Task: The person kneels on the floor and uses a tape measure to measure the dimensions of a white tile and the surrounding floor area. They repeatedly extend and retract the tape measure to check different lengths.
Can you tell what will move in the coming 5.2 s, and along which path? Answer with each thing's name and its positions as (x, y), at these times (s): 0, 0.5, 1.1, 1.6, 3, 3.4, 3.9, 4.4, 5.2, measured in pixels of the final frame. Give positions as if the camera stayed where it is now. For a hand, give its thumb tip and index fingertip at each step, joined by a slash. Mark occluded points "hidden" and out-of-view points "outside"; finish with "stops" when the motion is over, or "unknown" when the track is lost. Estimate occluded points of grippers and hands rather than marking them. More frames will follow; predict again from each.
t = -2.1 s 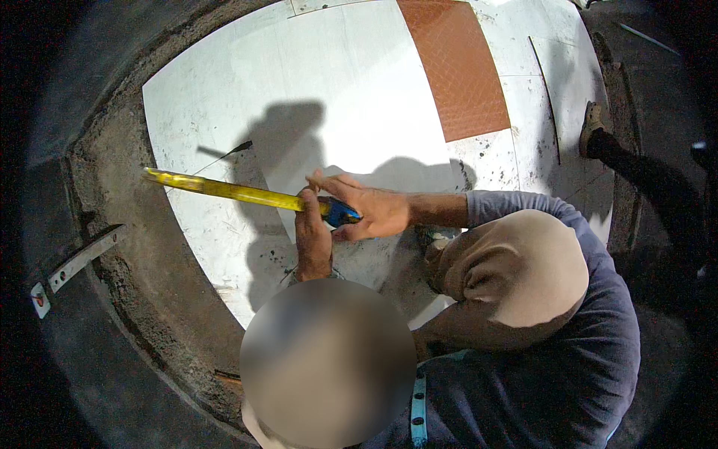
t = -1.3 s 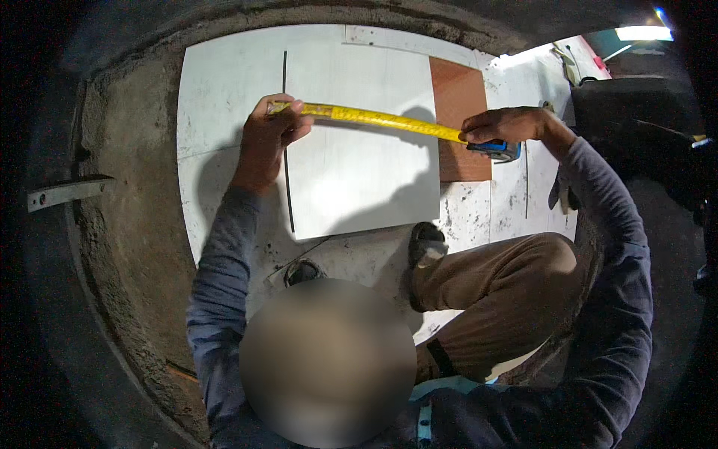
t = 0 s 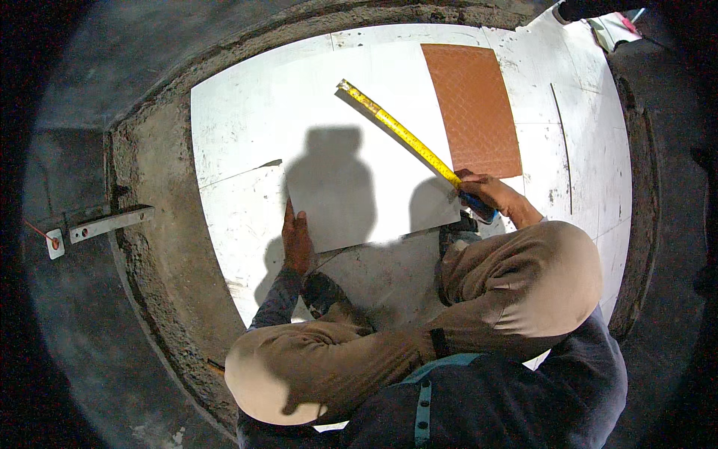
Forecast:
yellow tape measure with blue case: (421, 148) (414, 128) (349, 140) (350, 75) (383, 131) (406, 124) (424, 162) (411, 186) (405, 183)
left hand: (304, 211)/(292, 196) (305, 204)/(292, 191) (342, 189)/(338, 189) (292, 217)/(297, 220) (307, 235)/(306, 233) (304, 229)/(306, 231) (319, 204)/(317, 208) (335, 192)/(332, 194) (311, 190)/(309, 194)
right hand: (462, 189)/(458, 195) (439, 175)/(436, 183) (399, 181)/(394, 183) (399, 54)/(400, 56) (446, 57)/(445, 52) (490, 54)/(492, 53) (485, 138)/(491, 139) (460, 178)/(452, 173) (467, 179)/(465, 176)

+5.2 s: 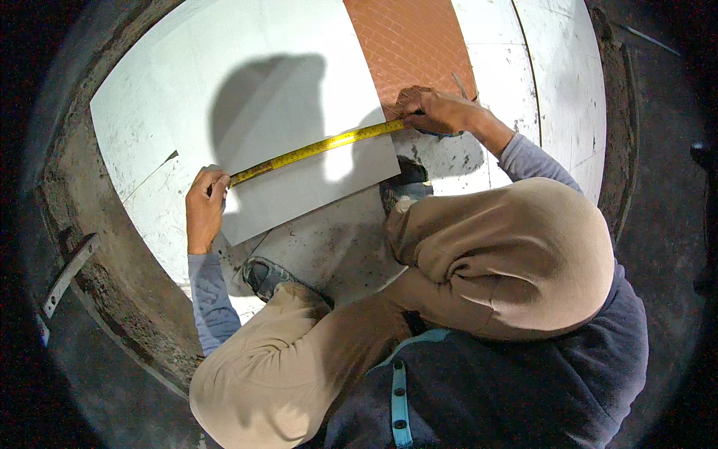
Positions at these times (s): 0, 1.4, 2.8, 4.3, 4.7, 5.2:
yellow tape measure with blue case: (331, 143) (325, 146) (311, 148) (295, 105) (300, 120) (310, 145)
left hand: (225, 176)/(225, 180) (208, 187)/(211, 188) (208, 185)/(211, 188) (191, 149)/(195, 152) (195, 162)/(198, 165) (209, 184)/(210, 188)
right hand: (411, 125)/(408, 120) (408, 125)/(394, 116) (397, 121)/(393, 115) (389, 78)/(380, 74) (401, 96)/(397, 94) (399, 117)/(395, 114)

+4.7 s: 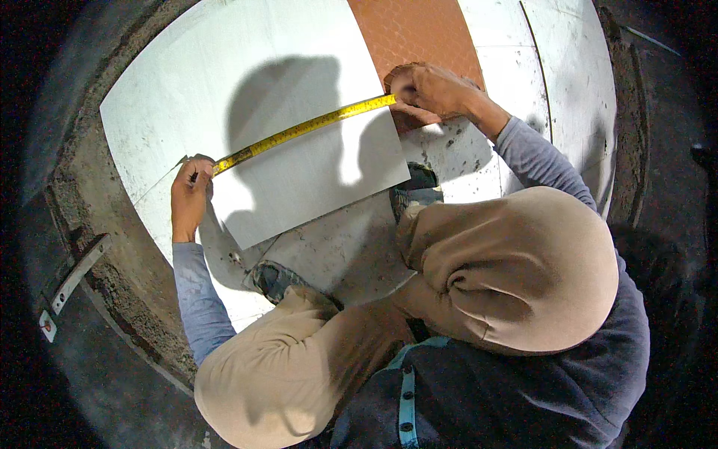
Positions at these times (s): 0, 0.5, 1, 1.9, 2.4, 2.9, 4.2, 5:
yellow tape measure with blue case: (309, 126) (319, 151) (319, 153) (320, 152) (320, 153) (317, 154) stops
left hand: (205, 167)/(208, 169) (219, 188)/(221, 192) (219, 191)/(221, 195) (215, 192)/(217, 196) (214, 193)/(217, 197) (215, 193)/(216, 197) (222, 193)/(223, 191) (221, 192)/(222, 192)
right hand: (410, 101)/(406, 99) (408, 123)/(404, 119) (405, 121)/(402, 119) (401, 123)/(401, 119) (401, 122)/(400, 117) (401, 122)/(398, 120) (408, 122)/(407, 120) (407, 125)/(404, 119)

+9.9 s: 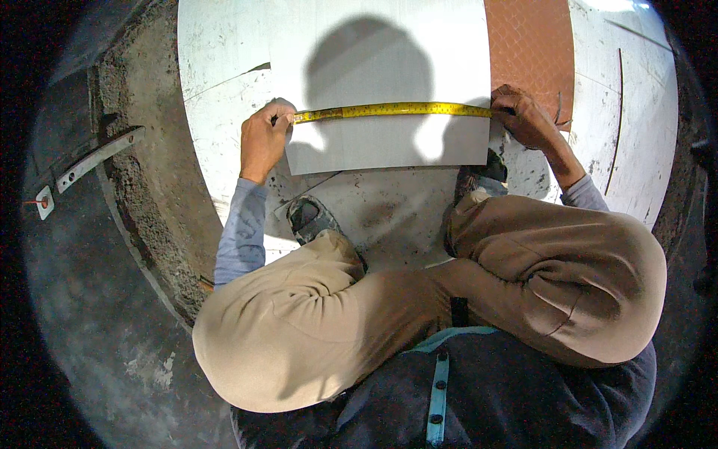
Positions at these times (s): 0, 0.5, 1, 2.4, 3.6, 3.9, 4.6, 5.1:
yellow tape measure with blue case: (397, 108) (396, 108) (410, 90) (401, 107) stops
left hand: (287, 115)/(290, 117) (288, 115)/(290, 116) (275, 78)/(278, 78) (283, 114)/(286, 113) stops

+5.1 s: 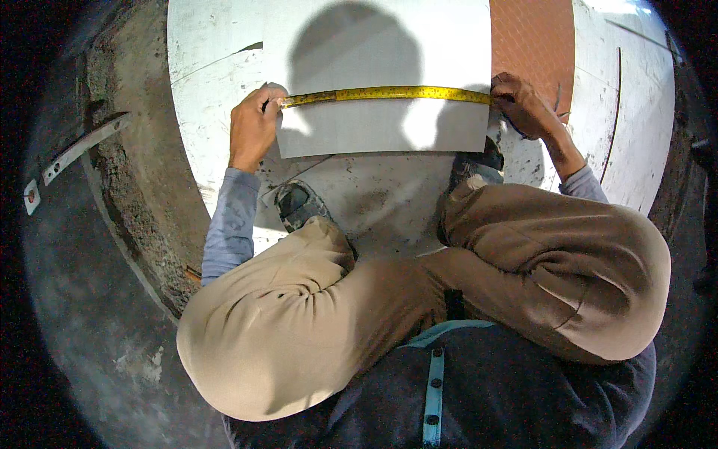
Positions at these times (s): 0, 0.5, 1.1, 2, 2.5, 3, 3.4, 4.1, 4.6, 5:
yellow tape measure with blue case: (393, 92) (392, 93) (392, 96) (404, 88) (339, 41) (197, 102) (162, 113) (140, 230) (70, 275) (63, 287)
left hand: (278, 101)/(280, 97) (277, 102)/(280, 98) (279, 106)/(281, 103) (258, 56)/(267, 55) (386, 85)/(407, 82) (230, 108)/(267, 93) (189, 129)/(213, 116) (158, 268)/(181, 275) (110, 352)/(130, 349) (102, 360)/(114, 354)
right hand: (498, 100)/(497, 98) (497, 99)/(496, 97) (499, 100)/(498, 98) (501, 127)/(495, 119) (415, 112)/(408, 114) (248, 124)/(256, 127) (189, 125)/(210, 113) (205, 230)/(231, 234) (62, 278)/(85, 265) unknown

